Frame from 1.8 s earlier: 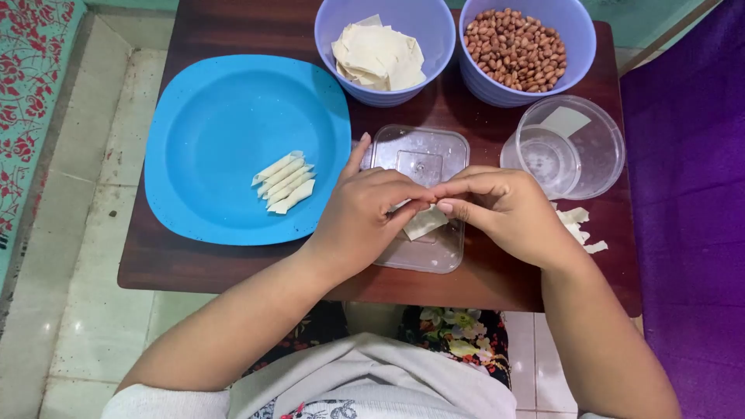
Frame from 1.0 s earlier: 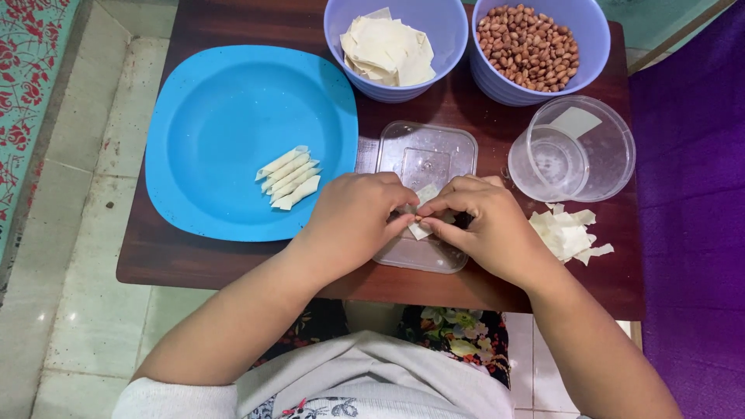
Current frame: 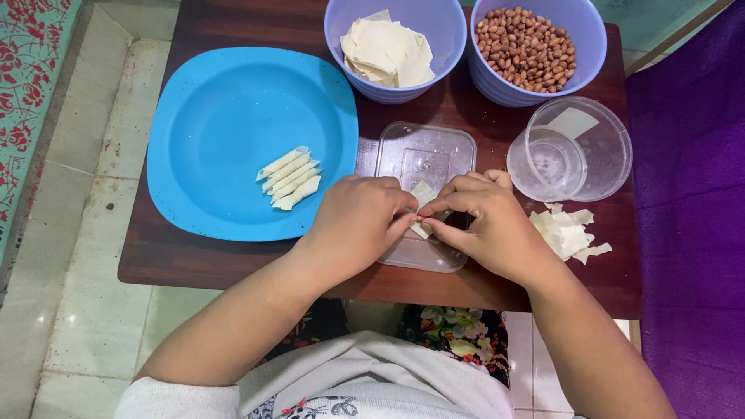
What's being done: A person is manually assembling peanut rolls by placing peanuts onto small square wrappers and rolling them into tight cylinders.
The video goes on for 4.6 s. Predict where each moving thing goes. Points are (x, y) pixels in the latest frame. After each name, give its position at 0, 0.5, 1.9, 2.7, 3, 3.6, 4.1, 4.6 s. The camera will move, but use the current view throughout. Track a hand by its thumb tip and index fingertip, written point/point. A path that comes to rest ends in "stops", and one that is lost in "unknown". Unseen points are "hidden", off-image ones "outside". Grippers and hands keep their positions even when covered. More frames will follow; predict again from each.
left hand: (407, 215)/(412, 211) (408, 214)/(414, 209) (412, 232)/(417, 220) (416, 220)/(415, 213) stops
right hand: (427, 224)/(424, 216) (430, 239)/(429, 217) (436, 222)/(435, 216) (433, 215)/(433, 210) (434, 215)/(433, 206) (433, 227)/(435, 216) stops

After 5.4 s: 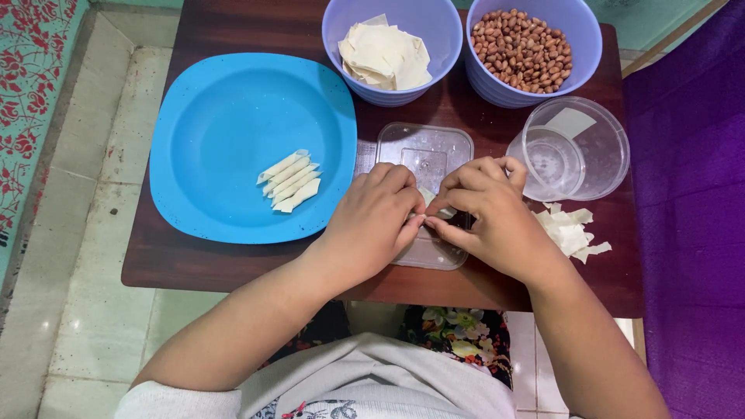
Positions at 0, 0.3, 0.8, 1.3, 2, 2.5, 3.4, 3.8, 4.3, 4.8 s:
left hand: (418, 219)/(413, 217) (418, 216)/(415, 213) (417, 215)/(417, 212) (419, 214)/(420, 204) (422, 211)/(419, 209) stops
right hand: (431, 223)/(434, 213) (433, 219)/(436, 210) (431, 219)/(436, 208) (431, 213)/(434, 204) (555, 143)/(569, 150) (530, 168)/(555, 181) (453, 209)/(427, 195) (448, 215)/(420, 202) (453, 209)/(424, 189) (451, 206)/(437, 196)

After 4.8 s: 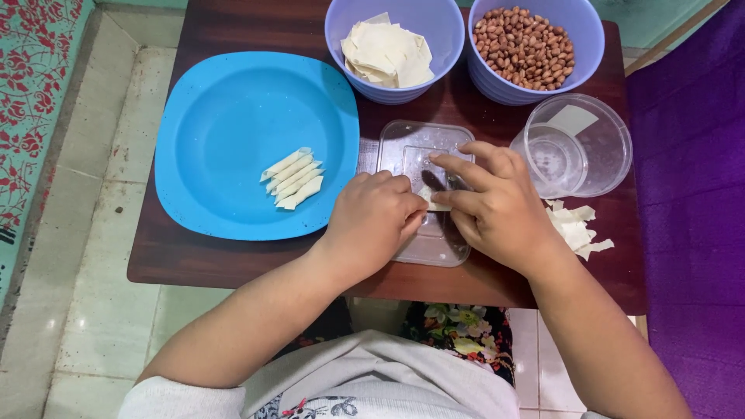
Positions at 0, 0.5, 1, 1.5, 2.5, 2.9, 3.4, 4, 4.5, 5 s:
small square pastry wrapper: (431, 204) (432, 204) (432, 203) (432, 203) (428, 197) (427, 196) (426, 193) (427, 192) stops
left hand: (417, 212)/(417, 210) (417, 214)/(419, 209) (419, 207)/(418, 211) (419, 206)/(419, 206) (417, 197)/(418, 197) (417, 196)/(420, 192) (416, 193)/(418, 190) (420, 194)/(418, 189) (427, 190)/(418, 185) (435, 195)/(428, 187)
right hand: (455, 205)/(440, 195) (452, 210)/(431, 195) (457, 195)/(439, 198) (451, 199)/(432, 196) (435, 203)/(432, 191) (436, 200)/(433, 191) (433, 199)/(430, 189) (431, 197)/(431, 190) (435, 194)/(432, 173) (437, 183)/(439, 178)

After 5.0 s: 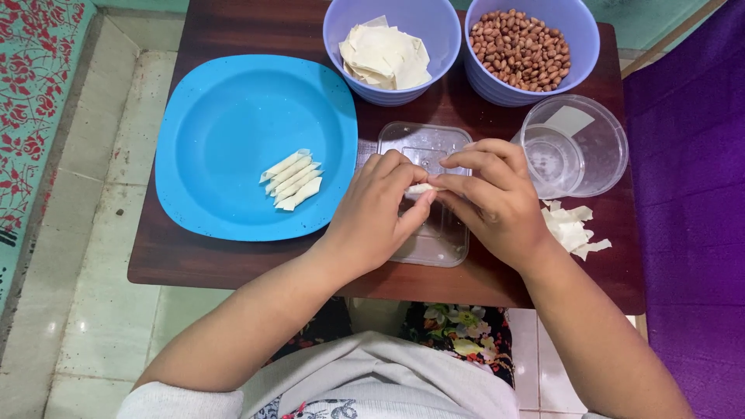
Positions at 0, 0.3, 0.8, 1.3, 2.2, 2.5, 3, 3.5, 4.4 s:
right hand: (434, 184)/(435, 179) (432, 185)/(433, 180) (434, 185)/(433, 180) (435, 186)/(439, 174) (441, 189)/(449, 170) (525, 136)/(530, 143) (498, 140)/(536, 157) (466, 199)/(442, 179) (442, 216)/(420, 177)

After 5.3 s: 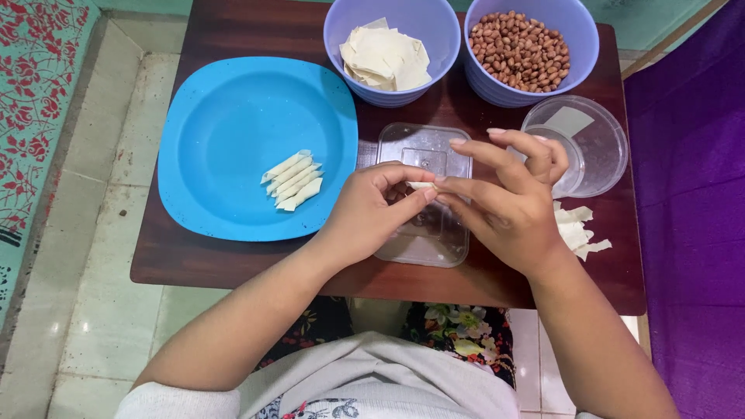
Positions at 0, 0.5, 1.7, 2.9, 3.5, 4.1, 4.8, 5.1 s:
left hand: (428, 196)/(435, 186) (431, 200)/(435, 188) (437, 203)/(438, 195) (437, 201)/(438, 199) (437, 199)/(439, 198) (436, 197)/(438, 204) (433, 195)/(439, 194) (435, 199)/(442, 191)

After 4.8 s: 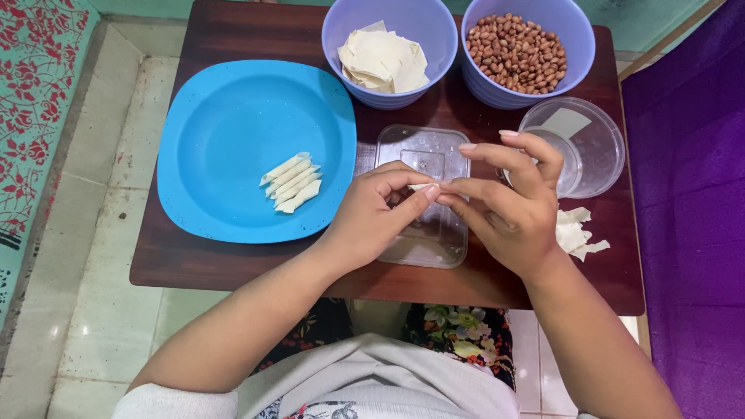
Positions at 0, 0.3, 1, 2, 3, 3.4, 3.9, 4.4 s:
small square pastry wrapper: (435, 187) (437, 189) (444, 189) (438, 189) (442, 191) (438, 189) (416, 182) (279, 146)
left hand: (432, 196)/(439, 195) (435, 200)/(441, 192) (434, 196)/(441, 188) (435, 201)/(440, 192) (432, 197)/(436, 191) (433, 195)/(433, 187) (385, 186)/(380, 135) (257, 157)/(249, 138)
right hand: (441, 193)/(451, 187) (442, 191)/(449, 186) (440, 195)/(452, 188) (441, 191)/(449, 186) (442, 197)/(451, 175) (436, 204)/(444, 186) (404, 200)/(403, 183) (288, 155)/(280, 145)

